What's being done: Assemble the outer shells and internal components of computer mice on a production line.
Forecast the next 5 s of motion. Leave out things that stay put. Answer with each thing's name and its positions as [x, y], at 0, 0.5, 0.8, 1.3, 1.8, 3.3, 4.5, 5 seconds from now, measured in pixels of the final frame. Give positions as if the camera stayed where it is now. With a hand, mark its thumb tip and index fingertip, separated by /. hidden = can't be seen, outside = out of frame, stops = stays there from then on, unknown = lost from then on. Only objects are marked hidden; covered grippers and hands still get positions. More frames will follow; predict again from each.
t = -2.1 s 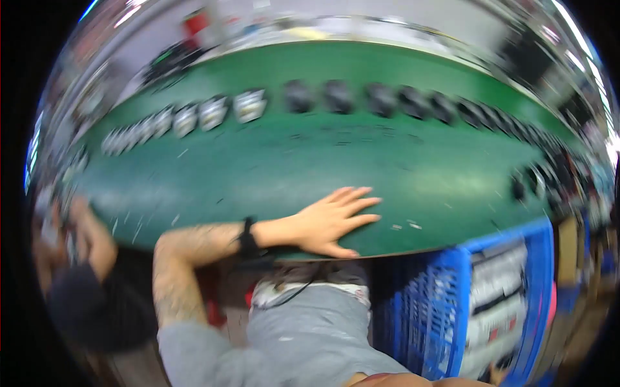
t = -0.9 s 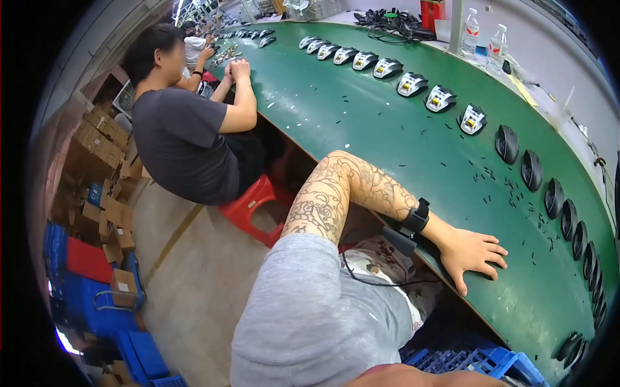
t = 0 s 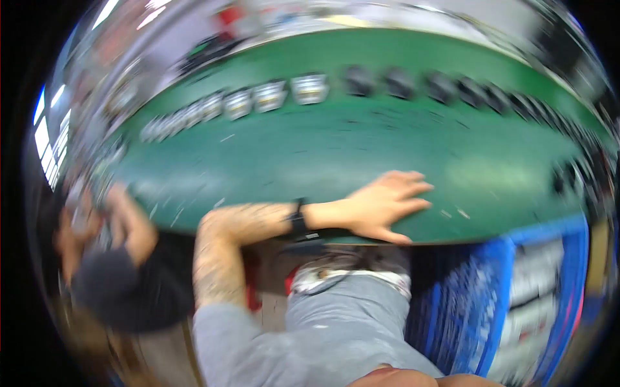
left hand: [406, 240]/[427, 203] [406, 236]/[428, 201] [403, 232]/[423, 197] [406, 236]/[424, 199] [400, 233]/[419, 199] [415, 236]/[433, 202] [405, 227]/[429, 199] [405, 224]/[428, 196]
right hand: [554, 266]/[566, 259] outside/[517, 386] outside/[523, 376] outside/[521, 378] [526, 326]/[542, 303] [395, 157]/[378, 145] outside outside/[496, 383]

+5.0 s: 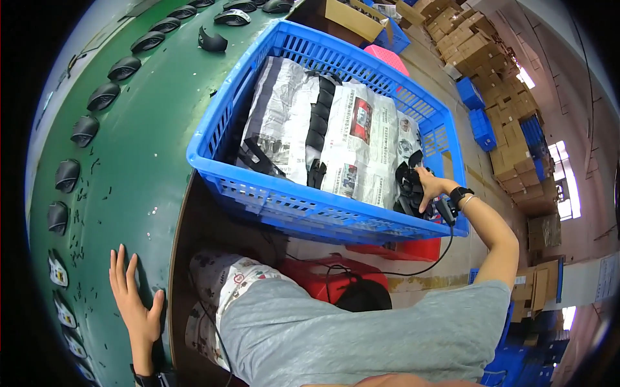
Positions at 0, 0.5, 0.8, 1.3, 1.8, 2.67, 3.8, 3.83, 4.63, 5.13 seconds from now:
bunch of black mouse shells: [411, 188] [410, 187] [410, 186] [409, 188] [409, 188] [424, 150] [142, 133] [137, 135] [149, 123] [149, 123]
newspaper sheet: [349, 137] [349, 137] [349, 137] [349, 137] [349, 137] [349, 137] [349, 137] [349, 137] [348, 129] [347, 125]
left hand: [157, 293]/[132, 256] [158, 291]/[132, 256] [158, 292]/[132, 257] [157, 293]/[131, 257] [157, 292]/[133, 258] [160, 294]/[135, 258] [170, 289]/[143, 256] [169, 289]/[143, 256] [164, 295]/[138, 263] [163, 295]/[138, 263]
right hand: [423, 211]/[413, 169] [418, 204]/[405, 171] [419, 202]/[406, 178] [426, 217]/[410, 195] [420, 221]/[416, 198] [438, 173]/[433, 158] [192, 112]/[149, 121] [189, 113]/[140, 124] [362, 133]/[372, 137] [353, 108]/[350, 100]

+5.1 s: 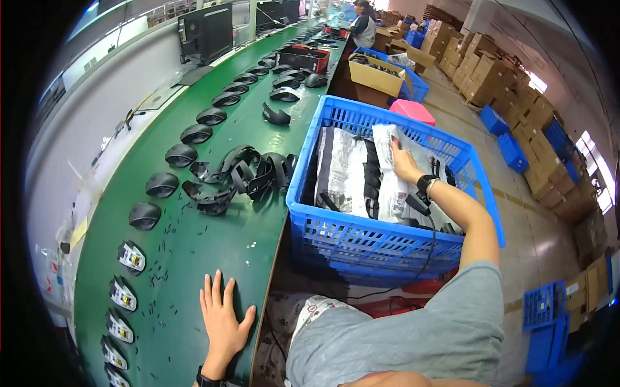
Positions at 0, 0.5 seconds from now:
newspaper sheet: [392, 176] [371, 173]
right hand: [395, 162]/[391, 155] [353, 185]/[364, 174]

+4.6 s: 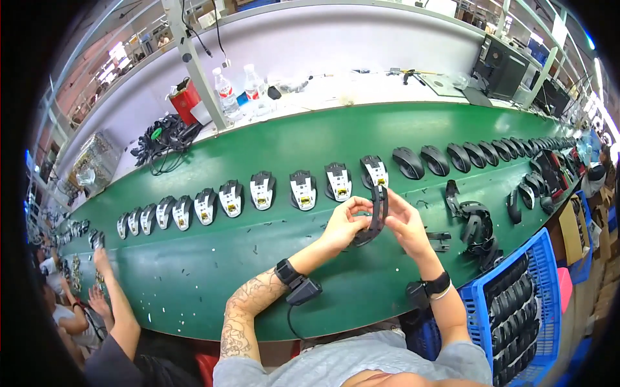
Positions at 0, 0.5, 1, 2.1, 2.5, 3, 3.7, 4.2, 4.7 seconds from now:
white open mouse base: [374, 172] [374, 172] [380, 172] [356, 182] [342, 200] [340, 196] [338, 208] [363, 188] [403, 168]
black mouse top shell: [375, 219] [364, 194] [400, 179] [357, 177] [343, 197] [339, 194] [338, 205] [363, 185] [403, 167]
left hand: [369, 220]/[370, 209] [358, 185]/[354, 188] [386, 172]/[360, 158] [339, 165]/[359, 165] [326, 196]/[331, 187] [339, 205]/[317, 191] [312, 197]/[320, 197] [307, 199]/[336, 193] [341, 211]/[354, 205]
right hand: [382, 219]/[384, 191] [354, 206]/[368, 177] [392, 185]/[403, 173] [366, 199]/[383, 172] [347, 219]/[355, 189] [359, 204]/[351, 197] [351, 214]/[352, 204] [361, 201]/[375, 173] [411, 221]/[421, 184]

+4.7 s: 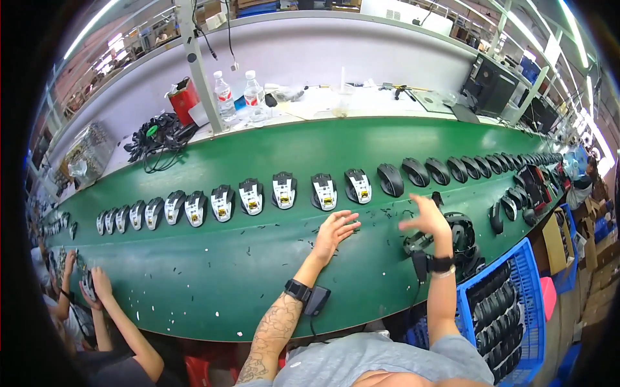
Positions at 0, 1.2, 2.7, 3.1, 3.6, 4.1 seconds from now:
white open mouse base: [358, 186] [358, 186] [369, 197] [365, 188] [380, 189] [382, 188]
black mouse top shell: [417, 244] [373, 200] [371, 193] [366, 185] [381, 186] [383, 187]
left hand: [340, 216]/[351, 212] [356, 196]/[360, 196] [349, 185]/[352, 186] [363, 195]/[352, 184] [369, 188]/[363, 177] [380, 176]/[367, 169]
right hand: [403, 229]/[412, 195] [370, 216]/[371, 190] [362, 214]/[377, 190] [363, 212]/[376, 185] [386, 199]/[380, 198] [425, 207]/[439, 192]

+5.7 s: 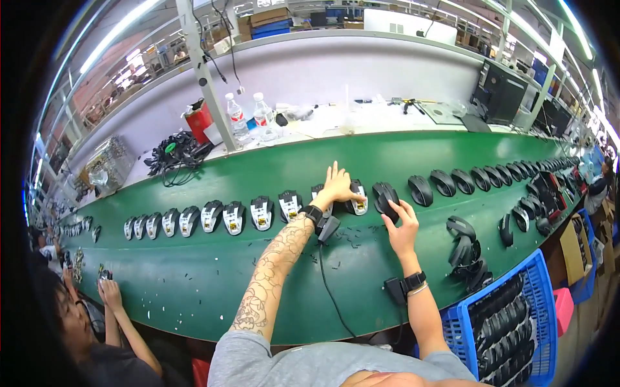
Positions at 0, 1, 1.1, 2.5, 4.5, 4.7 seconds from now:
white open mouse base: [356, 197] [366, 216] [365, 215] [373, 203] [377, 199] [377, 199]
white open mouse base: [319, 193] [319, 193] [319, 193] [319, 193] hidden [344, 188]
black mouse top shell: [388, 208] [368, 213] [367, 213] [374, 201] stops
black mouse top shell: [461, 227] [461, 227] [461, 227] [461, 227] [387, 216] [381, 211]
left hand: [365, 202]/[345, 174] [359, 207]/[358, 197] [360, 208]/[357, 197] [373, 194]/[364, 192] [371, 193]/[342, 174] [361, 193]/[338, 171]
right hand: [386, 217]/[393, 202] [366, 231]/[378, 209] [365, 231]/[376, 209] [391, 210]/[387, 212] [396, 212]/[399, 197] [387, 214]/[391, 201]

